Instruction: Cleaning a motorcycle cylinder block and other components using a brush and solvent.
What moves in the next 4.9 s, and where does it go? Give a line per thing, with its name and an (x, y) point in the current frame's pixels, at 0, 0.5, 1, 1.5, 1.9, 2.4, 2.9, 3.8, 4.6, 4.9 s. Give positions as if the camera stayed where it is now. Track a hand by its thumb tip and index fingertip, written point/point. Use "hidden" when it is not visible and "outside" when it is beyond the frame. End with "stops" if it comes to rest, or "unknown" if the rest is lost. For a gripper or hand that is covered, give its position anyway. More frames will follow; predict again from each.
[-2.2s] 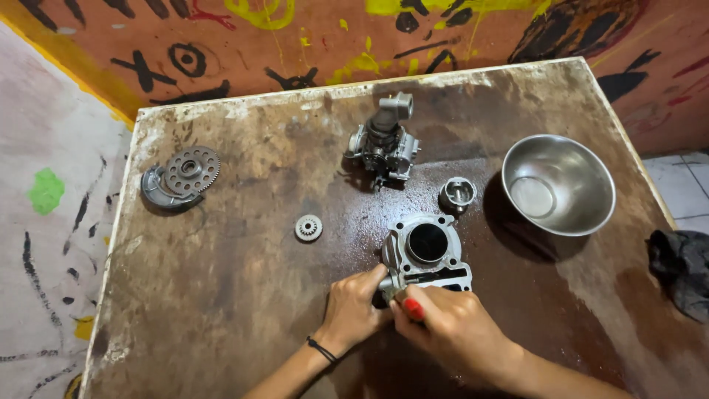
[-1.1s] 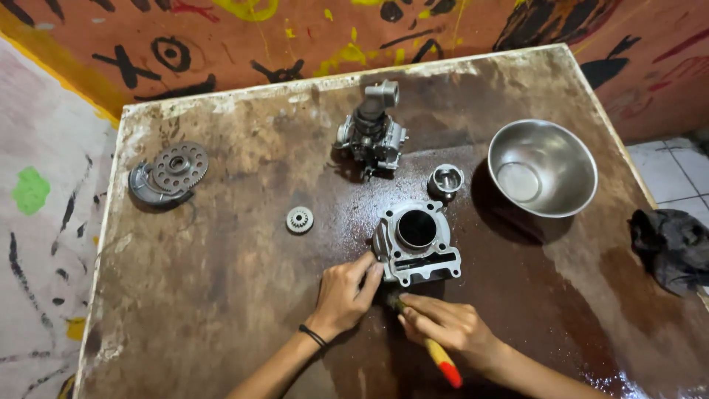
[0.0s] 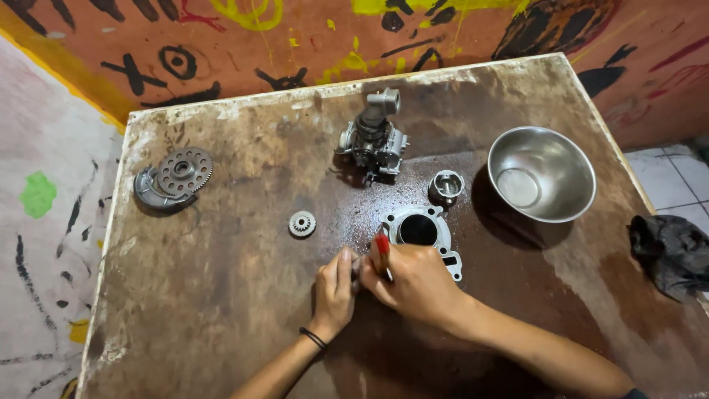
yellow paintbrush with red tip: (382, 259) (389, 255) (390, 262) (392, 256) (389, 271) (407, 266) (401, 256) (396, 267) (389, 247) (383, 247)
left hand: (344, 253)/(353, 272) (345, 249)/(357, 262) (355, 231)/(356, 203) (410, 204)/(428, 202) (406, 204)/(429, 204) (402, 201)/(429, 203) (400, 201)/(424, 204) (402, 203)/(412, 200) (404, 207)/(413, 203) (403, 205)/(422, 205)
right hand: (365, 268)/(382, 265) (371, 268)/(382, 265) (364, 282)/(380, 273) (365, 287)/(373, 277) (360, 292)/(367, 278) (376, 272)/(382, 277) (371, 267)/(388, 276) (362, 281)/(373, 282) (358, 265)/(382, 266) (356, 276)/(381, 276)

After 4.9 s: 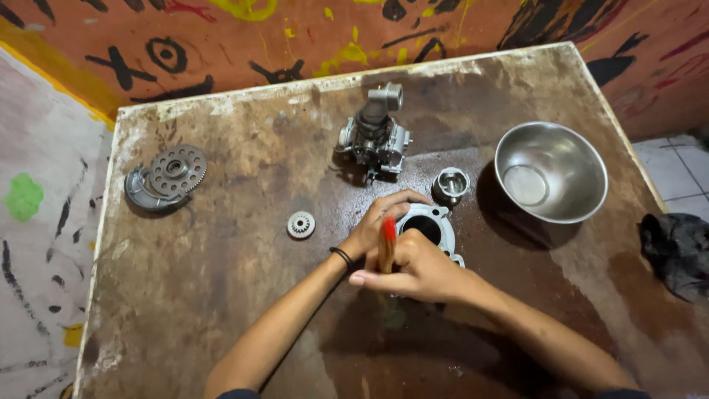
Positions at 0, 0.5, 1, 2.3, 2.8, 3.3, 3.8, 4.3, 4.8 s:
yellow paintbrush with red tip: (387, 253) (392, 269) (401, 257) (439, 257) (463, 259) (478, 246) (497, 197) (487, 185) (472, 172)
left hand: (407, 207)/(426, 206) (404, 206)/(431, 205) (407, 207)/(430, 207) (405, 208)/(429, 207) (404, 208)/(428, 206) (406, 207)/(431, 206) (415, 211)/(430, 207) (411, 210)/(423, 204) (407, 204)/(414, 199)
right hand: (359, 284)/(385, 283) (363, 291)/(386, 288) (371, 261)/(386, 273) (413, 253)/(439, 274) (438, 249)/(444, 270) (458, 233)/(454, 256) (507, 173)/(482, 193) (478, 173)/(465, 180) (460, 164)/(455, 176)

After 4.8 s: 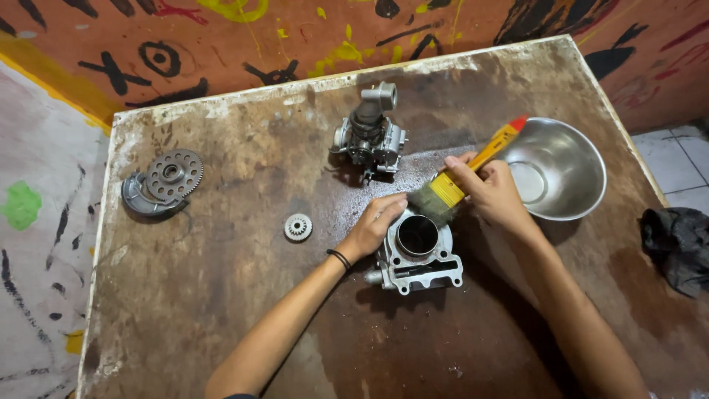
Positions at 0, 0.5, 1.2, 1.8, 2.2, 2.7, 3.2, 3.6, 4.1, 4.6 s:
yellow paintbrush with red tip: (465, 171) (426, 156) (366, 175) (380, 210) (381, 222) (400, 220) (407, 206) (412, 213) (421, 230) (421, 236)
left hand: (401, 204)/(409, 199) (379, 191)/(397, 184) (376, 194)/(396, 190) (383, 214)/(388, 199) (379, 204)/(378, 182) (375, 190)/(395, 191) (375, 190)/(390, 184) (375, 187)/(407, 200) (379, 185)/(413, 199) (382, 185)/(417, 206)
right hand: (453, 163)/(449, 175) (410, 161)/(410, 173) (366, 197)/(377, 175) (383, 228)/(383, 193) (384, 242)/(383, 221) (393, 231)/(391, 208) (395, 217)/(400, 207) (402, 226)/(399, 216) (404, 244)/(403, 237) (395, 249)/(413, 254)

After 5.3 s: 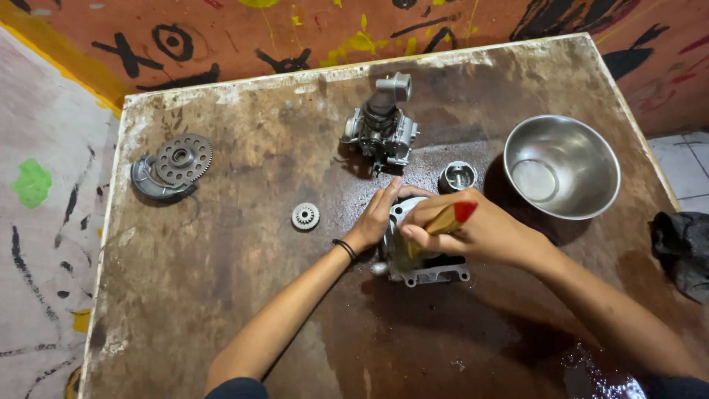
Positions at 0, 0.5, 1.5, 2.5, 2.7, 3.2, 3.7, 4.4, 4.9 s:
yellow paintbrush with red tip: (434, 228) (431, 228) (432, 237) (430, 237) (428, 239) (440, 263) (453, 262) (491, 255) (488, 257)
right hand: (407, 236)/(417, 238) (405, 237)/(427, 244) (409, 244)/(415, 249) (402, 254)/(423, 257) (402, 244)/(409, 246) (414, 270)/(427, 270) (423, 266)/(428, 265) (464, 256)/(472, 261) (455, 254)/(452, 250)

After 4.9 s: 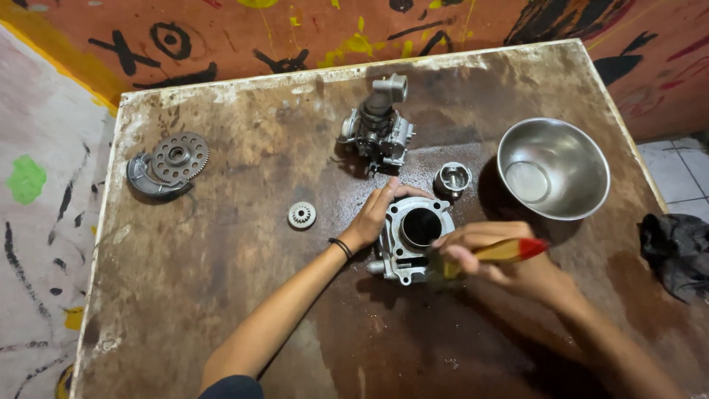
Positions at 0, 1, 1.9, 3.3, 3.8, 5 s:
yellow paintbrush with red tip: (483, 255) (491, 243) (450, 237) (423, 217) (434, 222) (498, 183)
left hand: (391, 177)/(426, 200) (393, 181)/(425, 202) (393, 181)/(425, 200) (394, 185)/(425, 198) (394, 181)/(424, 201) (406, 197)/(421, 193)
right hand: (451, 252)/(448, 248) (460, 242)/(454, 243) (420, 234)/(420, 224) (416, 231)/(420, 224) (436, 238)/(424, 228) (487, 193)/(489, 176)

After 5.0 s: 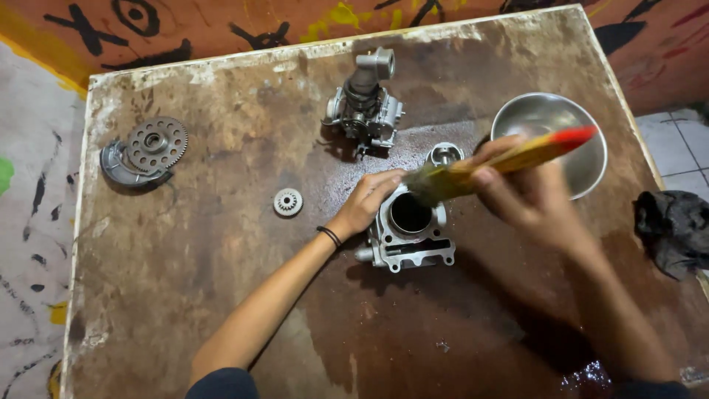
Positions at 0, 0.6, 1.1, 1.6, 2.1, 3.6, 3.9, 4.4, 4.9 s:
yellow paintbrush with red tip: (493, 164) (446, 211) (429, 205) (417, 190) (430, 173) (414, 206) (420, 197) (410, 202) (423, 189)
left hand: (397, 179)/(412, 175) (395, 183)/(421, 185) (383, 181)/(417, 181) (378, 172)/(411, 180) (376, 167)/(410, 177) (406, 278)/(381, 191) (404, 272)/(381, 203) stops
right hand: (481, 175)/(483, 157) (431, 220)/(436, 207) (420, 224)/(417, 212) (415, 207)/(412, 198) (428, 189)/(424, 181) (424, 219)/(422, 203) (427, 204)/(420, 194) (416, 210)/(405, 205) (433, 185)/(420, 193)

